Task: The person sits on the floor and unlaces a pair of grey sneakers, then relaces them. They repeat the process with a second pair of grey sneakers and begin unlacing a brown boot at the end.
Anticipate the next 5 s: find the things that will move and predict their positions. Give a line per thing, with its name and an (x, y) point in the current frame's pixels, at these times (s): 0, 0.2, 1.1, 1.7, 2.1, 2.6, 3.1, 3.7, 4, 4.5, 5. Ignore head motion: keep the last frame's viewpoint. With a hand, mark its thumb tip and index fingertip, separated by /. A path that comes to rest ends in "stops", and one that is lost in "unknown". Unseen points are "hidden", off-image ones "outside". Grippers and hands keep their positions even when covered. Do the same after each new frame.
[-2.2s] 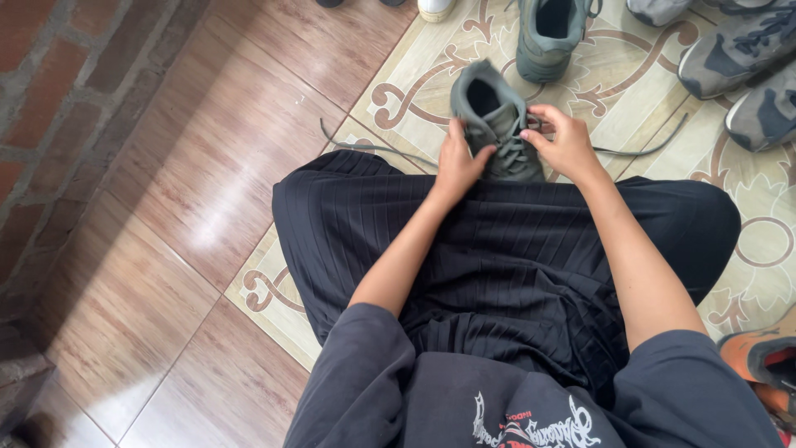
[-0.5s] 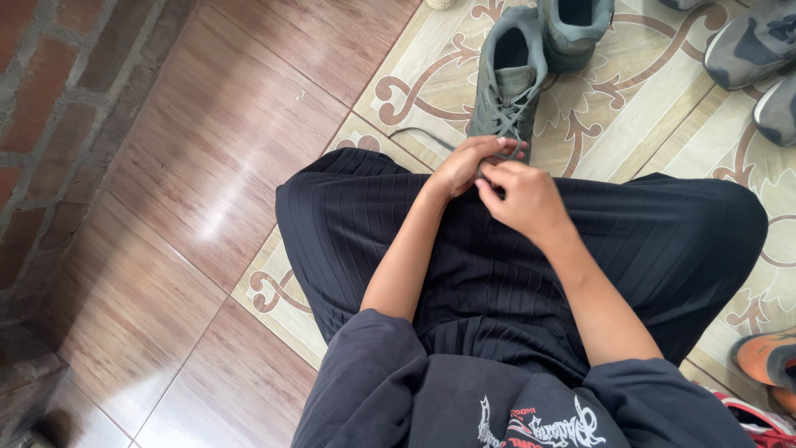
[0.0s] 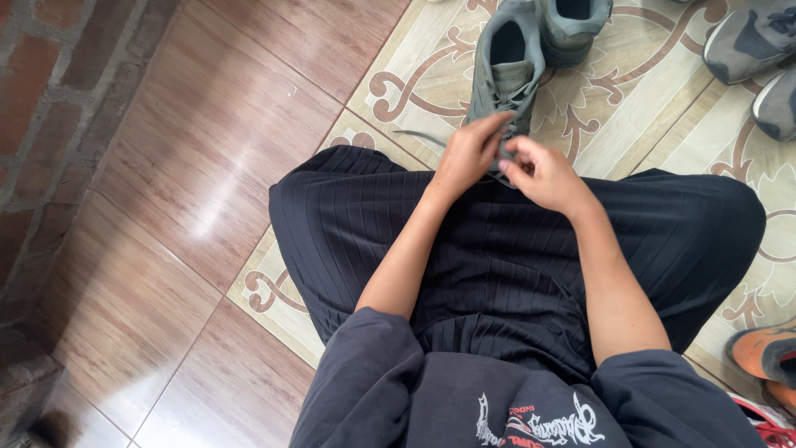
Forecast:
grey-green sneaker: (506, 77) (506, 83) (509, 90) (504, 97) (505, 96) (506, 98) (506, 94) (509, 90) (512, 89) (509, 91) (507, 101)
left hand: (497, 134)/(504, 119) (494, 145)/(504, 133) (503, 125)/(504, 112) (452, 100)/(440, 101) (468, 103)/(470, 70) (468, 97)/(466, 98) (491, 97)/(482, 108) (506, 106)/(491, 81) (509, 121)/(515, 112) (511, 110)/(501, 106) (473, 93)/(466, 101)
right hand: (507, 168)/(510, 163) (535, 175)/(537, 170) (538, 119)/(535, 106) (728, 114)/(738, 105) (546, 112)/(554, 86) (561, 102)/(565, 103) (545, 94)/(539, 78) (518, 107)/(517, 95) (528, 100)/(543, 91) (512, 118)/(521, 111) (562, 112)/(567, 110)

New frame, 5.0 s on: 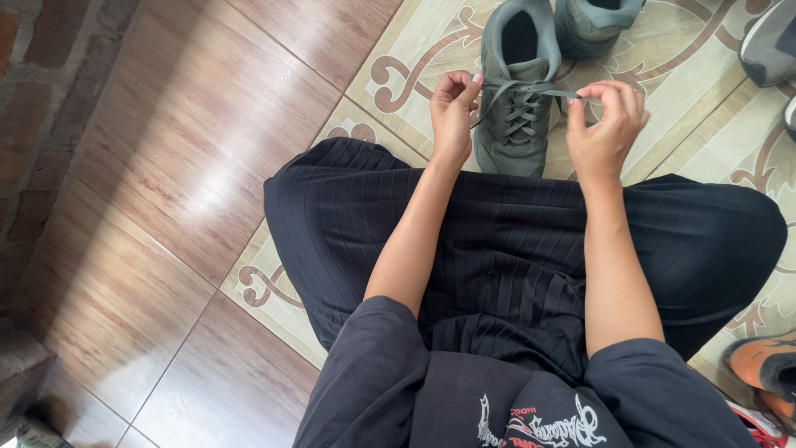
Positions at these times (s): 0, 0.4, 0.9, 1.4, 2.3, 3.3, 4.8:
grey-green sneaker: (515, 87) (516, 87) (518, 86) (515, 87) (516, 91) (518, 73) (659, 57)
grey-green sneaker: (596, 25) (596, 25) (596, 25) (596, 25) (596, 25) (596, 25) outside
left hand: (477, 77)/(470, 86) (500, 97)/(490, 109) (452, 67)/(455, 88) (461, 73)/(459, 69) (414, 67)/(419, 103) (520, 123)/(517, 112) (632, 35)/outside
right hand: (574, 101)/(580, 99) (573, 88)/(584, 85) (581, 91)/(589, 90) (591, 78)/(601, 73) (633, 62)/(616, 81) (530, 114)/(533, 102) (628, 109)/(692, 69)

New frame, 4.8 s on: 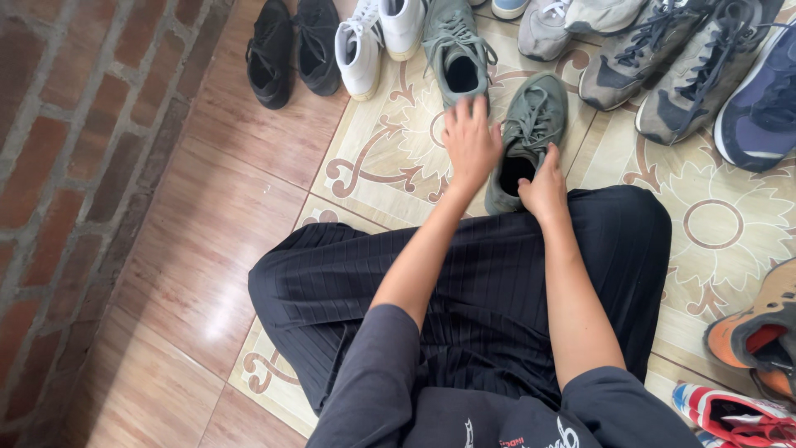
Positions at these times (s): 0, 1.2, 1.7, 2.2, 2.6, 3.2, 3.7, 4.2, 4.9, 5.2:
grey-green sneaker: (527, 139) (478, 62) (463, 84) stops
grey-green sneaker: (456, 50) (428, 36) (418, 70) stops
brown boot without lace: (756, 326) (756, 326) (756, 326) (768, 292) (763, 310) (544, 183) (445, 203) (454, 195) stops
brown boot with lace: (779, 380) (779, 380) (779, 380) outside outside (549, 116) (404, 176) (411, 170) (411, 170) (416, 163)
dark bootlace: hidden hidden outside outside outside (562, 159) (419, 183) (443, 160) (678, 177) (562, 184)
left hand: (496, 131)/(481, 106) (425, 89)/(432, 77) (456, 138)/(457, 116) (487, 235)/(488, 229) (484, 245)/(476, 246) (490, 255)/(480, 264) (497, 249)/(487, 255) (475, 233)/(466, 239) (417, 204)/(413, 206) (355, 156)/(345, 152)
right hand: (523, 177)/(554, 142) (481, 96)/(498, 63) (556, 145)/(560, 131) (758, 341)/outside (789, 354)/outside (620, 167)/(622, 149) (463, 160)/(449, 158) (479, 137)/(474, 135) (703, 111)/(701, 103) (552, 162)/(553, 156)

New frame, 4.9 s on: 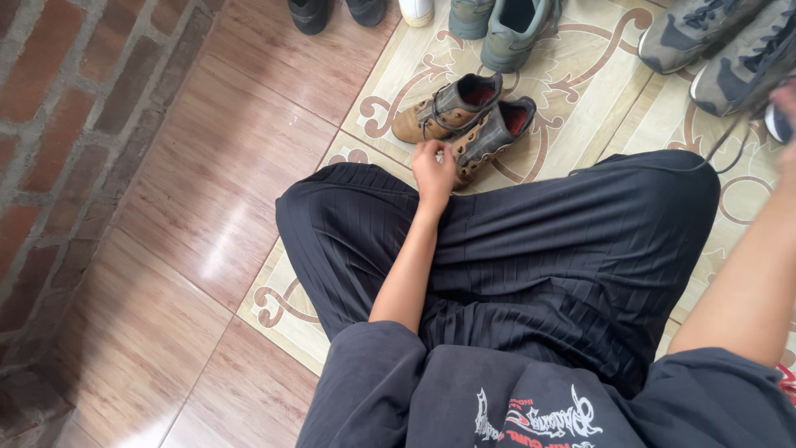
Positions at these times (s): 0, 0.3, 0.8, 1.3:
brown boot without lace: (491, 139) (491, 139) (476, 125) (479, 117)
dark bootlace: (734, 139) (605, 138) (566, 137) (488, 154)
left hand: (447, 146)/(443, 148) (392, 85)/(383, 78) (435, 136)/(414, 112) (481, 152)/(477, 153)
right hand: (775, 73)/(774, 66) (596, 120)/(597, 115) (502, 113)/(501, 113) (501, 152)/(502, 141)

